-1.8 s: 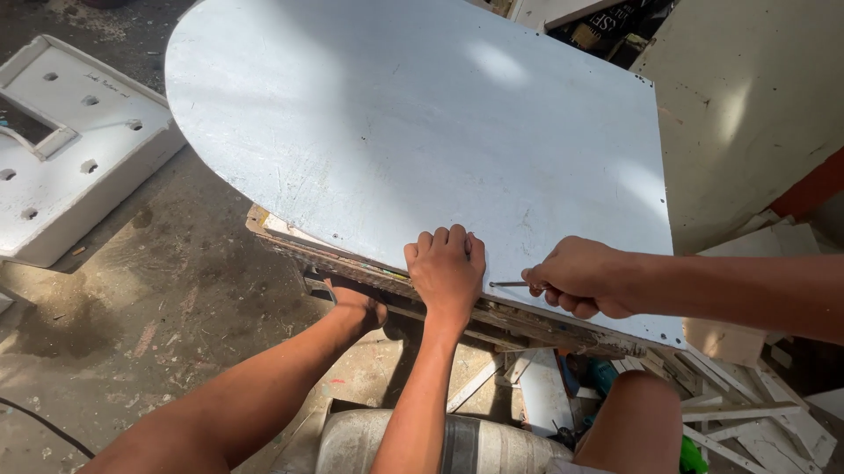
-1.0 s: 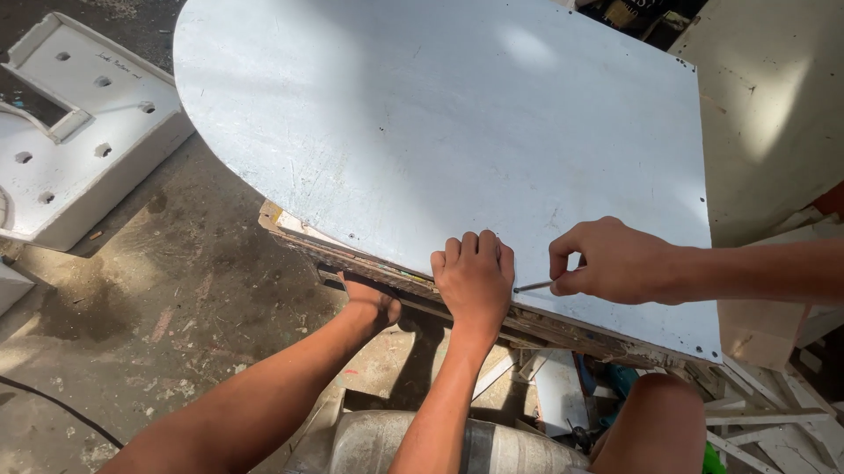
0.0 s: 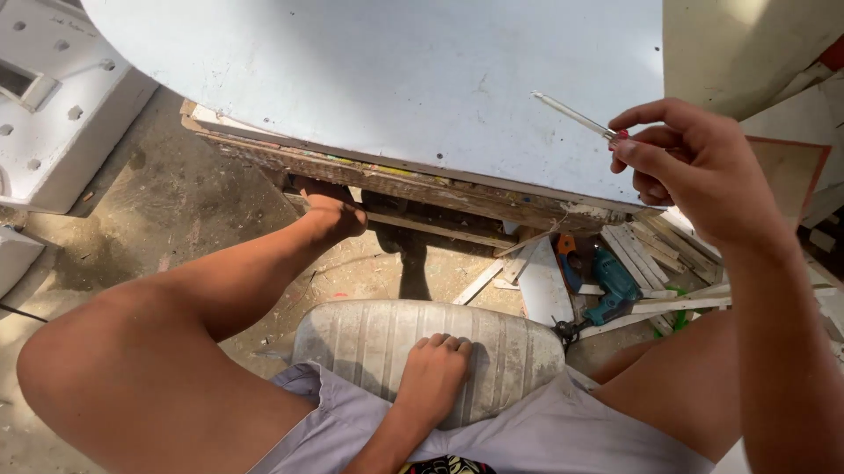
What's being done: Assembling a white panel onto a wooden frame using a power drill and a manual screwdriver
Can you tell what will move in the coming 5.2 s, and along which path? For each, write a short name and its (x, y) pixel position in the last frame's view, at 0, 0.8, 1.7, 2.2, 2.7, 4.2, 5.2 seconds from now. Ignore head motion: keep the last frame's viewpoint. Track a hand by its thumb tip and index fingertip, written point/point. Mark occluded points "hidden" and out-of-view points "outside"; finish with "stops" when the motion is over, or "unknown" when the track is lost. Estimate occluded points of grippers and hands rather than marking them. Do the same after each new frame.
red-handled screwdriver: (615, 136) (739, 234) (739, 207) (724, 200) (720, 162) (729, 176) (732, 167)
left hand: (454, 364)/(460, 364) (624, 188)/(622, 187) (645, 198)/(647, 193) (641, 196)/(637, 196) (642, 194)/(642, 198) (671, 190)/(678, 193) (672, 189)/(666, 202)
right hand: (626, 152)/(612, 139) (741, 241)/(741, 225) (747, 196)/(749, 195) (733, 189)/(741, 191) (715, 158)/(758, 152) (779, 174)/(782, 164) (797, 151)/(788, 137)

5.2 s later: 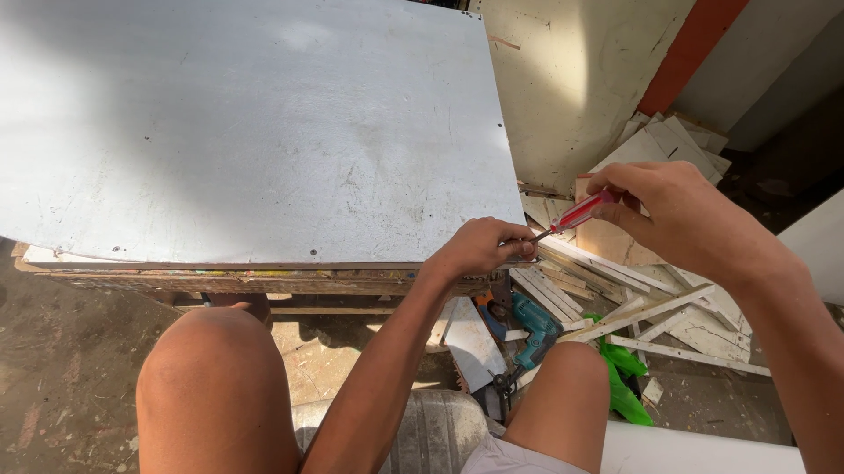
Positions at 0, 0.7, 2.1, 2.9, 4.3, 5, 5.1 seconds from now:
left hand: (531, 245)/(531, 256) (534, 248)/(531, 258) (535, 242)/(527, 262) (537, 246)/(530, 257) (577, 232)/(579, 220) (577, 236)/(579, 234) (582, 245)/(577, 230)
right hand: (598, 207)/(591, 195) (586, 197)/(609, 221) (584, 203)/(612, 218) (584, 188)/(612, 220) (589, 202)/(617, 218) (593, 214)/(620, 232) (592, 201)/(621, 240)

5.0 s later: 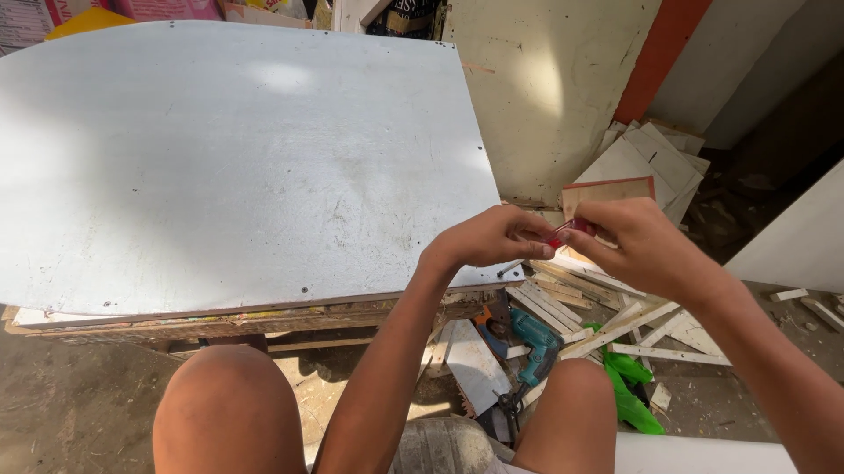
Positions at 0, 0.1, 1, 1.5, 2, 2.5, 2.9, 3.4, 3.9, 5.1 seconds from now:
red-handled screwdriver: (551, 241) (551, 240) (536, 240) (541, 229) (558, 252) (546, 239) (543, 243) (544, 237) (532, 233) (556, 242)
left hand: (557, 254)/(560, 251) (562, 262)/(557, 247) (568, 260)/(556, 250) (561, 247)/(549, 257) (592, 270)/(589, 260) (578, 263)/(565, 255) (565, 261)/(560, 241) (549, 251)/(559, 243) (545, 245)/(549, 221) (578, 282)/(560, 273)
right hand: (570, 232)/(598, 247) (568, 219)/(600, 254) (556, 221)/(584, 229) (553, 234)/(560, 218) (558, 228)/(596, 265) (565, 239)/(569, 236) (549, 212)/(582, 256) (556, 233)/(578, 240) (539, 219)/(548, 214) (554, 239)/(577, 242)

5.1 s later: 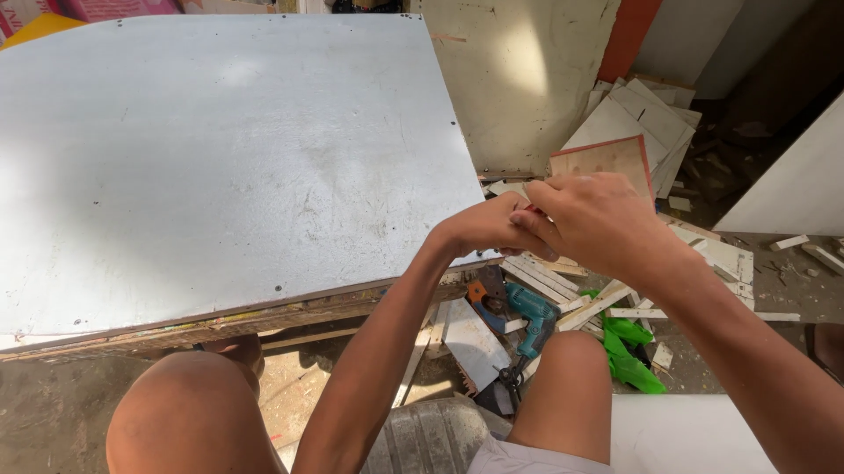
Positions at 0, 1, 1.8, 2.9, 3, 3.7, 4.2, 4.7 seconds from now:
red-handled screwdriver: (526, 215) (513, 224) (513, 210) (514, 209) (514, 206) (506, 206) (530, 222) (505, 202)
small dark screw: (479, 254) hidden (496, 256) (490, 254) (490, 250) hidden hidden (481, 261)
left hand: (553, 254)/(534, 246) (538, 244)/(534, 237) (541, 239)/(520, 232) (550, 233)/(525, 238) (537, 245)/(524, 241) (537, 238)/(517, 236) (544, 244)/(528, 225) (531, 223)/(502, 236)
right hand: (522, 212)/(547, 212) (533, 210)/(540, 204) (506, 165)/(512, 181) (498, 151)/(499, 210) (509, 137)/(501, 202) (500, 147)/(489, 209) (581, 151)/(532, 185) (538, 112)/(503, 205)

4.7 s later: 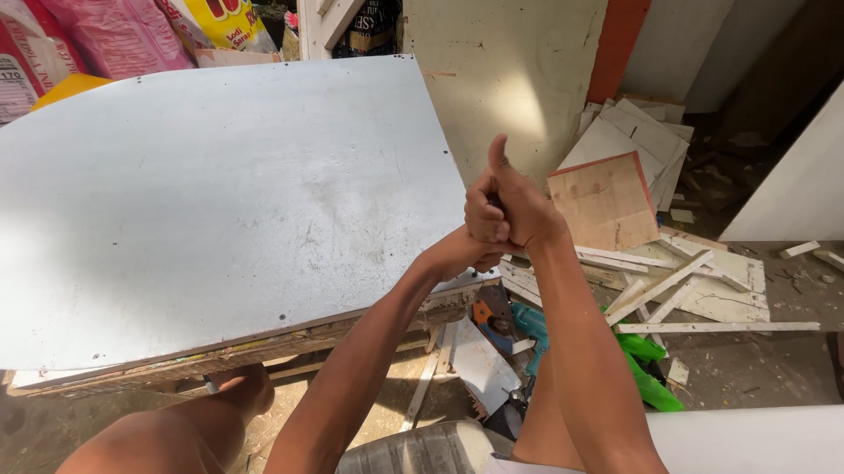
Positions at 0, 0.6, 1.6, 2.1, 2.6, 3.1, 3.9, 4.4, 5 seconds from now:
red-handled screwdriver: (494, 217) (515, 225) (498, 234) (481, 229) (495, 228) (494, 221) (484, 228) (478, 234) (503, 241)
left hand: (523, 236)/(496, 250) (517, 247)/(509, 250) (503, 252)/(501, 242) (496, 246)/(472, 260) (503, 236)/(496, 224) (492, 244)/(501, 238) (479, 240)/(488, 265) (473, 227)/(492, 257) (498, 260)/(502, 246)
right hand: (516, 133)/(491, 220) (540, 150)/(527, 208) (560, 161)/(505, 213) (448, 179)/(472, 226) (517, 152)/(483, 202) (467, 166)/(489, 221) (470, 163)/(465, 235) (488, 156)/(470, 210) (538, 168)/(518, 214)

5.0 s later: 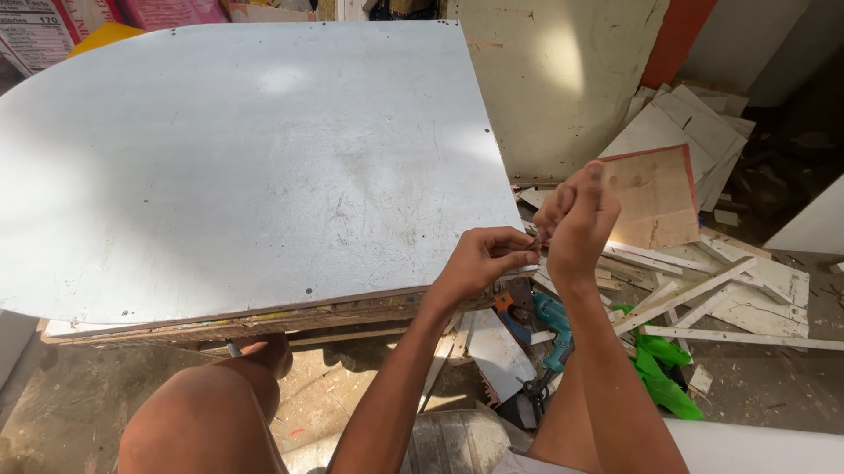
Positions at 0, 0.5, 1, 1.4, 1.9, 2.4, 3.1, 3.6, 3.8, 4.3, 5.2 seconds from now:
red-handled screwdriver: (546, 237) (547, 219) (573, 257) (541, 243) (541, 247) (539, 244) (534, 242) (532, 236) (537, 247) (536, 238) (534, 235)
left hand: (536, 256)/(542, 241) (534, 251)/(539, 249) (536, 267)/(546, 251) (478, 219)/(488, 201) (477, 215)/(489, 202) (484, 222)/(500, 215) (458, 249)/(454, 246) stops
right hand: (599, 160)/(568, 210) (559, 228)/(544, 235) (567, 255)/(582, 268) (559, 241)/(542, 252) (559, 247)/(555, 256) (558, 244)/(544, 241) (553, 240)/(551, 240) (552, 235)/(535, 233) (565, 241)/(551, 245) (536, 240)/(551, 240) (530, 234)/(542, 244)

